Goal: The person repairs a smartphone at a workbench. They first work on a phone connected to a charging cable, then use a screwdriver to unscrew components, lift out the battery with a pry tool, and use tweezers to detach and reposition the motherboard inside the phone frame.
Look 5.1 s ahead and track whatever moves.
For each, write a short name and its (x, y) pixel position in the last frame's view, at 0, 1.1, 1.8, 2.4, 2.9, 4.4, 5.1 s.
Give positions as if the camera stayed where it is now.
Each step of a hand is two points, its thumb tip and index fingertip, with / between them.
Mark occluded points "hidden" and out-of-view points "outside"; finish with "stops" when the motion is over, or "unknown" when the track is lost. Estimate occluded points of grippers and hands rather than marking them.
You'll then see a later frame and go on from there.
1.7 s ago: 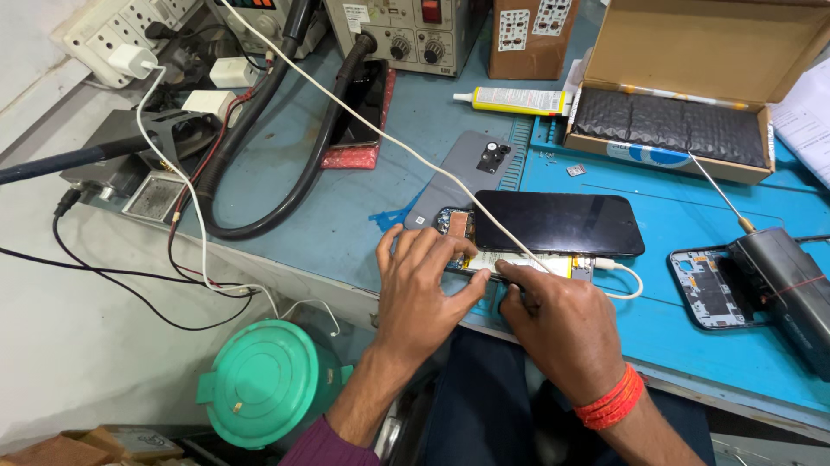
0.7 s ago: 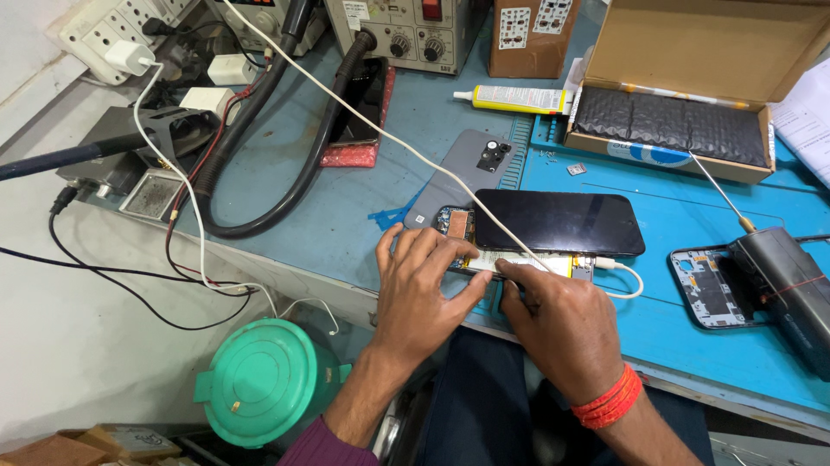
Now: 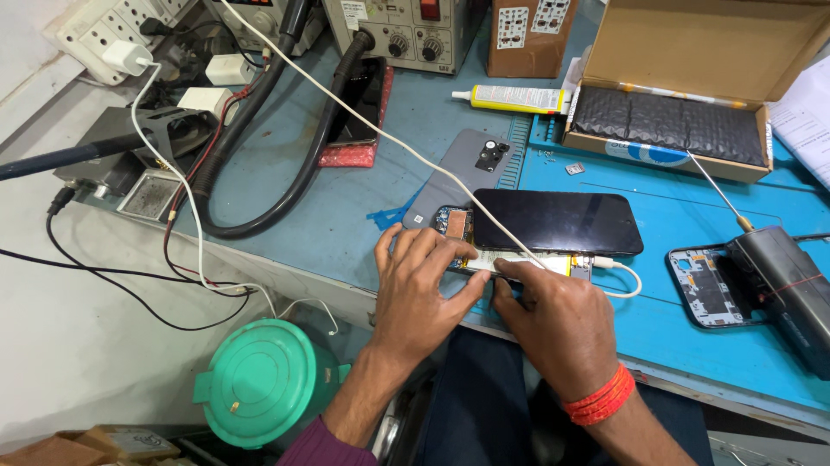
right hand: (497, 290)/(501, 267) (502, 292)/(501, 266) (500, 293)/(500, 268) (498, 293)/(498, 262) (500, 289)/(500, 260) (527, 290)/(520, 265) (527, 290)/(520, 267)

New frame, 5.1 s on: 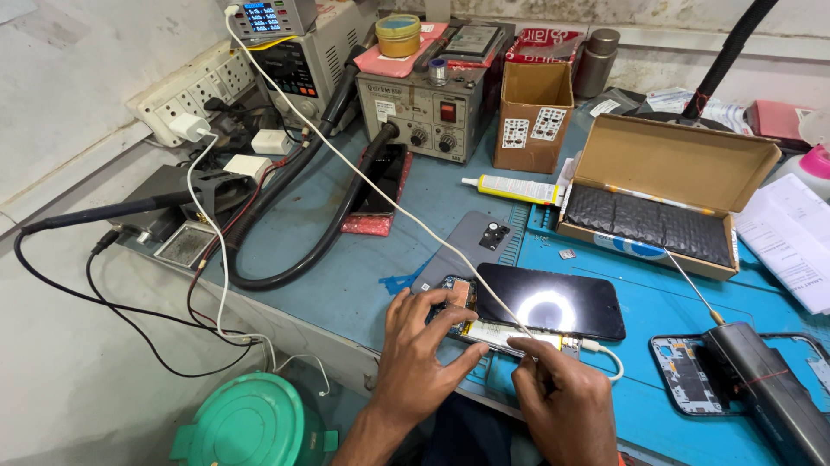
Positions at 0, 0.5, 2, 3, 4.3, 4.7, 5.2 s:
left hand: (485, 350)/(471, 318) (480, 340)/(465, 318) (473, 339)/(463, 319) stops

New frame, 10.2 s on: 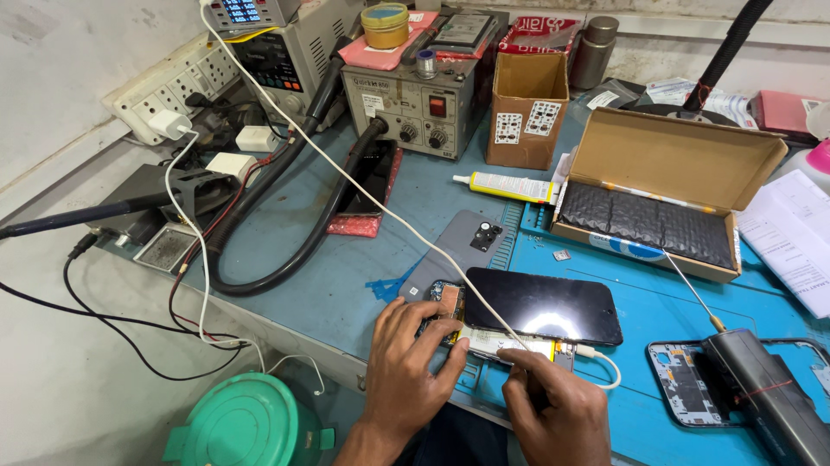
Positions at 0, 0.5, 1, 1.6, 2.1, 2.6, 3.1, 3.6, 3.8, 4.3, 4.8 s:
left hand: (465, 343)/(455, 326) (466, 343)/(456, 324) (473, 356)/(459, 293) (479, 359)/(464, 283) (474, 357)/(464, 284) stops
right hand: (514, 375)/(507, 349) (513, 372)/(508, 350) (591, 354)/(602, 337) (591, 361)/(606, 345) (589, 368)/(602, 352) (578, 367)/(586, 341) (576, 366)/(593, 354) stops

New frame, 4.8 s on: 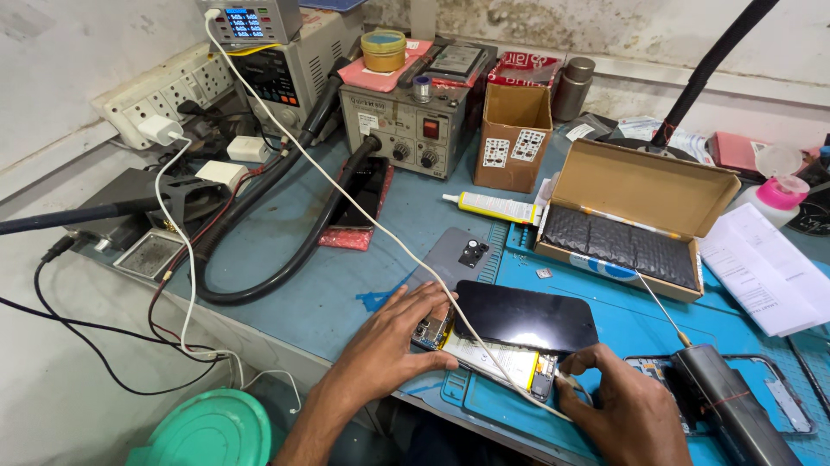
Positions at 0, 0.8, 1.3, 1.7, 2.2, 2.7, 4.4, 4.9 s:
white charging cable: (380, 227) (337, 241) (250, 199) stops
dark gray electric screwdriver: (720, 396) (720, 396) (700, 390) (716, 403) (766, 433) outside hidden outside
black phone midframe: (720, 395) (720, 395) (720, 395) (720, 395) (720, 395) (717, 396) (437, 253) (433, 253)
left hand: (456, 368)/(446, 301) (380, 326)/(389, 292) (198, 332)/(209, 328) unknown
right hand: (554, 384)/(572, 366) (491, 425)/(489, 395) (667, 401)/(701, 347) (685, 410)/(718, 365) (731, 444)/(762, 396) outside unknown

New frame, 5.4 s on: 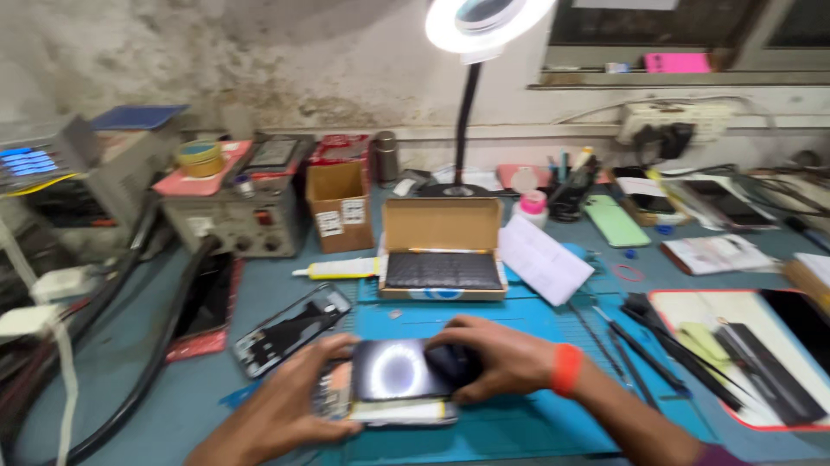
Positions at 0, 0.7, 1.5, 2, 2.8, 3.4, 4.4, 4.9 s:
black phone display panel: (412, 369) (486, 373) (476, 373) (475, 374) (479, 381) (477, 378) (513, 263) (457, 254)
opened phone body with battery: (386, 404) (454, 407) (450, 404) (451, 403) (452, 404) (452, 403) (451, 394) (451, 395)
left hand: (355, 431)/(355, 340) (439, 437)/(422, 341) (438, 436)/(414, 325) (404, 384)/(392, 349) (395, 377)/(386, 347) (395, 376)/(387, 346) (394, 378)/(388, 344) (410, 387)/(397, 345)
right hand: (463, 406)/(427, 346) (502, 392)/(477, 349) (451, 383)/(429, 381) (438, 381)/(431, 382) (441, 367)/(430, 371) (433, 358)/(419, 346) (536, 280)/(530, 213) (511, 274)/(510, 244)

